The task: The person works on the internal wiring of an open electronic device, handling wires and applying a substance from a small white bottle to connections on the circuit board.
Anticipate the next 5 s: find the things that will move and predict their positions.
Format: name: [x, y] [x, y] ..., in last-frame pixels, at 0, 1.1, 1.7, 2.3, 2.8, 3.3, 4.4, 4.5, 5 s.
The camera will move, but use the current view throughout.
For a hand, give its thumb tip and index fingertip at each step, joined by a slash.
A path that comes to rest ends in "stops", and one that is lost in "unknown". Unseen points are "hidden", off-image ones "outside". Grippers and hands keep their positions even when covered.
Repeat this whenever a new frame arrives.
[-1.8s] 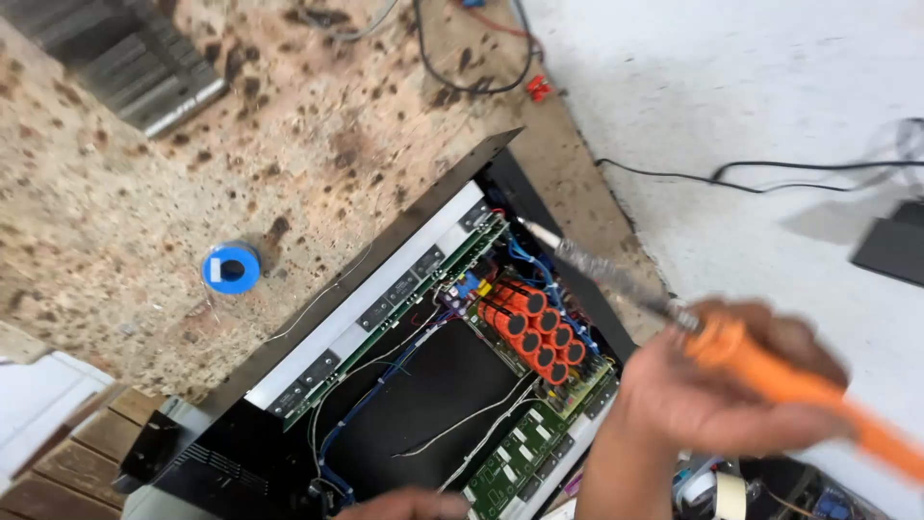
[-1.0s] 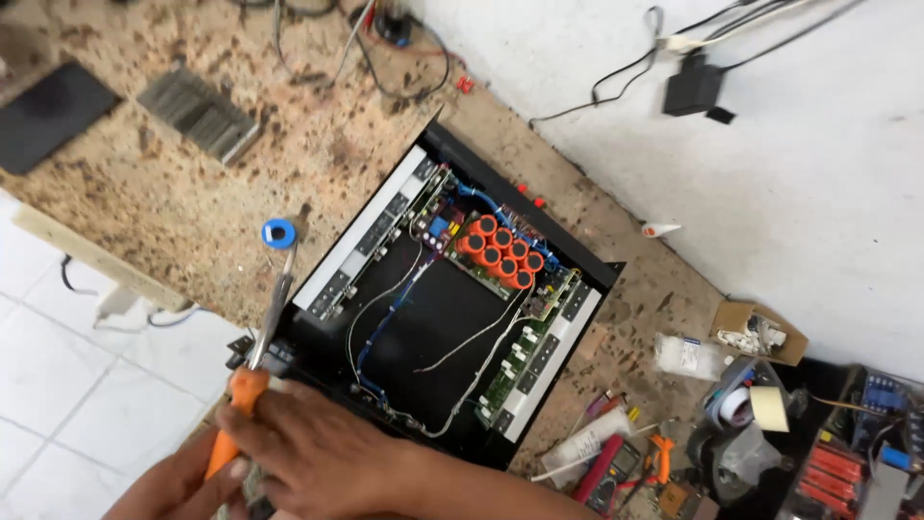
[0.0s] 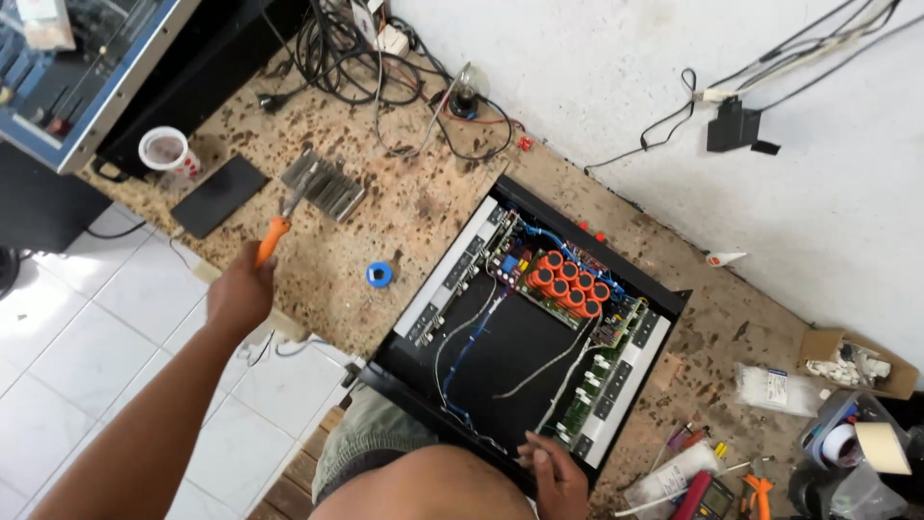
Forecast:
orange-handled soldering iron: [279, 225] [297, 212] stops
thin green wire: hidden hidden hidden [493, 355] [467, 327] [469, 329] [461, 334] [462, 334] [462, 342]
left hand: [269, 261]/[262, 253] [375, 317]/[378, 293] [403, 361]/[407, 341] [442, 385]/[443, 367] [439, 369]/[436, 366] [444, 371]/[438, 365] [440, 380]/[452, 371] [441, 385]/[454, 374] [441, 369]/[452, 357]
right hand: [543, 448]/[527, 435] [481, 335]/[492, 322] [487, 343]/[490, 339] [530, 350]/[532, 351] [495, 328]/[500, 327] [500, 315]/[503, 309] [475, 330]/[473, 323] [478, 325]/[480, 315] [489, 336]/[475, 332]

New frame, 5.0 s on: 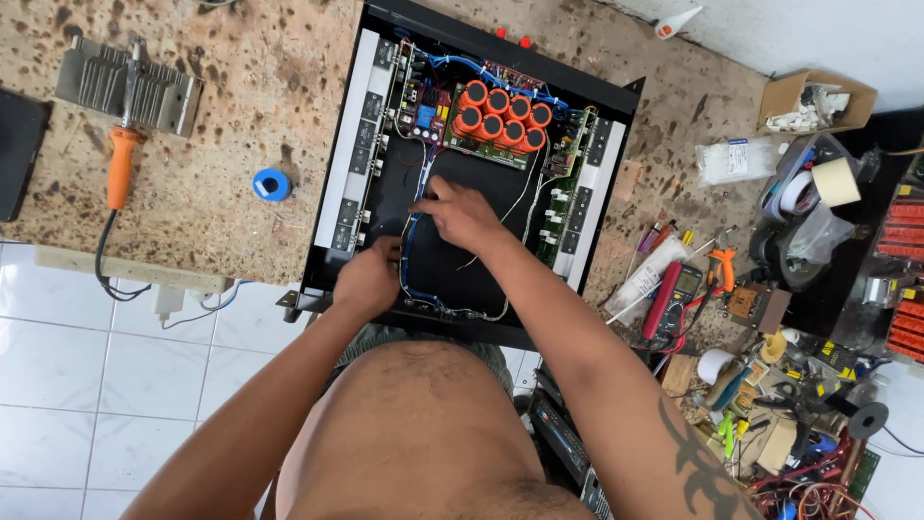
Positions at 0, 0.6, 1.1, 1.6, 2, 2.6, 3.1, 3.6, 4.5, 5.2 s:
thin green wire: [404, 228] [412, 233] [430, 271] [431, 262] [423, 250] [432, 258] [433, 259] [432, 256] hidden [437, 234]
left hand: [392, 265]/[400, 247] [397, 271]/[393, 262] [391, 278]/[382, 281] [395, 271]/[387, 280] [392, 274]/[381, 283] [394, 269]/[381, 278] [397, 267]/[386, 274] [395, 267]/[384, 279] [400, 262]/[389, 257] [397, 262]/[396, 238]
right hand: [431, 212]/[414, 213] [432, 221]/[434, 217] [467, 269]/[462, 266] [464, 250]/[458, 246] [448, 235]/[444, 228] [466, 265]/[459, 256] [467, 254]/[462, 248] [462, 242]/[463, 237] [421, 233]/[402, 219] [430, 166]/[423, 161]

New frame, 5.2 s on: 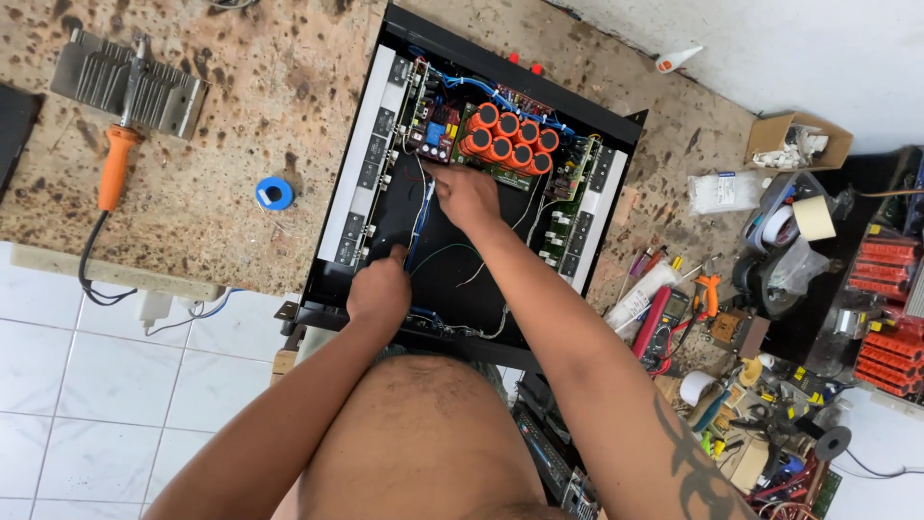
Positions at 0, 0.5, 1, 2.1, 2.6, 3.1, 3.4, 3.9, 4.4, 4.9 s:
thin white wire: [424, 195] [424, 196] [423, 198] [425, 195] [442, 188] [433, 202] [429, 199] [431, 201] [422, 201] [426, 193]
right hand: [438, 183]/[431, 177] [427, 178]/[430, 183] [431, 176]/[436, 184] [422, 203]/[421, 201] [434, 200]/[437, 188] [438, 200]/[429, 196] [434, 188]/[423, 181] [422, 219]/[440, 211] [433, 201]/[446, 201] [427, 231]/[421, 221]

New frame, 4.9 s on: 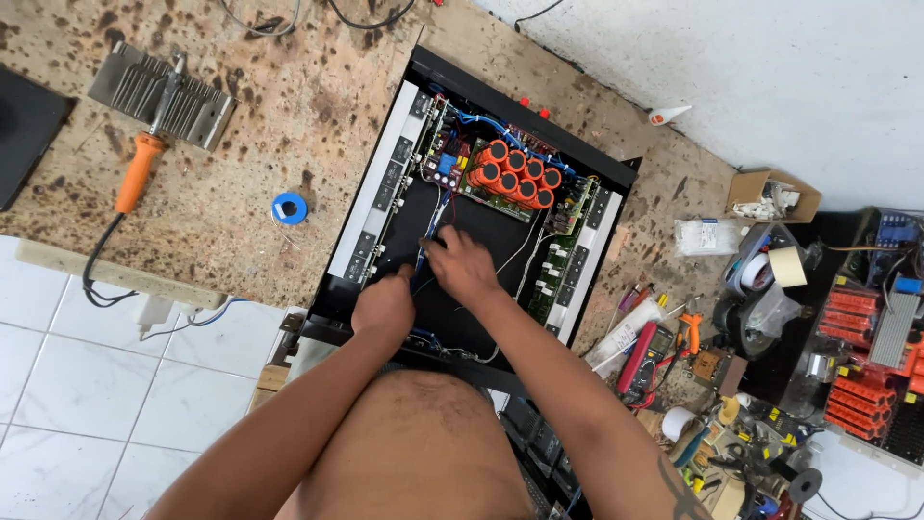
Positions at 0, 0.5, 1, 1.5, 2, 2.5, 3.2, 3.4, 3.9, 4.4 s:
left hand: [399, 293]/[406, 266] [398, 297]/[403, 269] [396, 297]/[404, 268] [398, 297]/[405, 267] [401, 293]/[406, 270] [406, 295]/[404, 276] [402, 304]/[395, 310] [404, 302]/[393, 309] [396, 312]/[396, 312] [395, 308]/[398, 306]
right hand: [432, 255]/[426, 245] [431, 207]/[439, 190] [433, 224]/[428, 191] [440, 222]/[438, 203] [439, 243]/[432, 233] [426, 264]/[425, 255] [427, 264]/[421, 251] [428, 264]/[423, 251] [431, 271]/[425, 269] [418, 325]/[405, 326]

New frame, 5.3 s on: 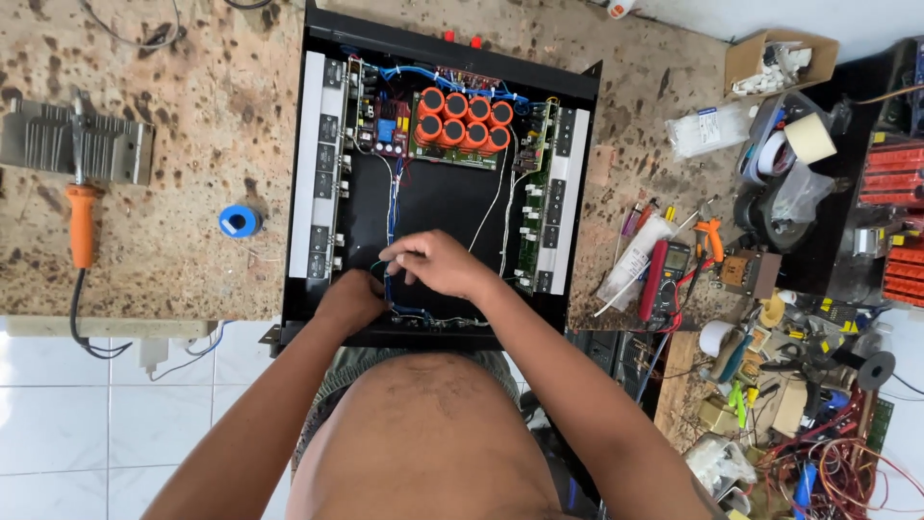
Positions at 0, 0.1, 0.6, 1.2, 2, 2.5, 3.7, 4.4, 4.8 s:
thin green wire: [375, 266] [374, 261] [389, 232] [397, 231] [382, 258] [400, 275] hidden hidden hidden
thin white wire: [390, 199] [390, 199] [390, 199] [390, 199] [390, 199] [390, 199] [363, 163] [376, 230] [378, 229]
left hand: [390, 305]/[385, 295] [383, 293]/[380, 298] [382, 288]/[377, 292] [379, 284]/[382, 289] [372, 280]/[380, 275] [394, 281]/[390, 287] [390, 295]/[378, 299] stops
right hand: [400, 259]/[384, 260] [408, 259]/[383, 258] [470, 284]/[470, 255] [435, 288]/[422, 277] [388, 241]/[386, 242] [396, 247]/[391, 244] [364, 202]/[365, 164] [352, 157]/[362, 158] [367, 170]/[378, 170]

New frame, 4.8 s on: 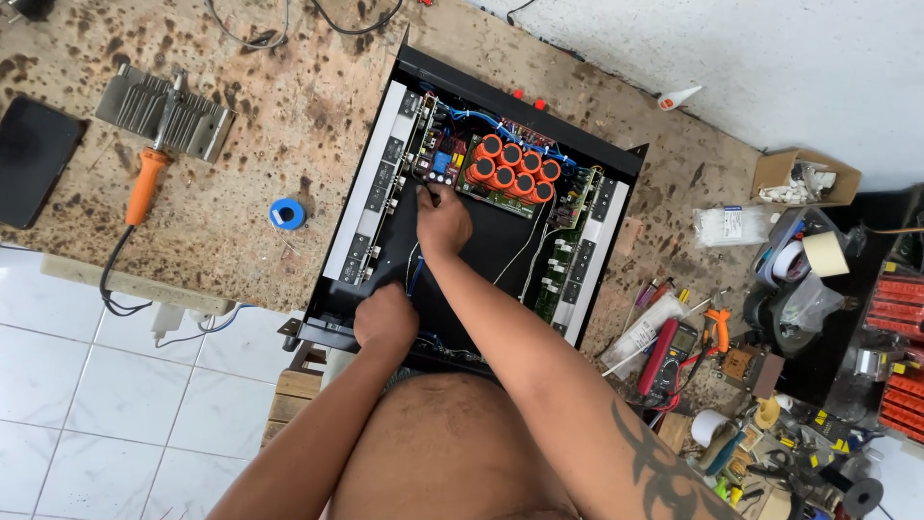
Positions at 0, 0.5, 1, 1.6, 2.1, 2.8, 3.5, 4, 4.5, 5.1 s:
thin white wire: [414, 246] [417, 254] [429, 230] [421, 244] [426, 240] [433, 224] [431, 218] stops
left hand: [407, 309]/[399, 309] [403, 307]/[399, 309] [405, 305]/[400, 309] [400, 304]/[395, 312] [404, 301]/[400, 294] [412, 295]/[405, 286] stops
right hand: [418, 189]/[427, 192] [419, 184]/[428, 193] [426, 244]/[420, 239] [420, 244]/[423, 238] [435, 233]/[426, 240] [441, 226]/[433, 220] [437, 218]/[431, 211] [446, 214]/[444, 206] [437, 224]/[431, 216] [464, 218]/[463, 211]

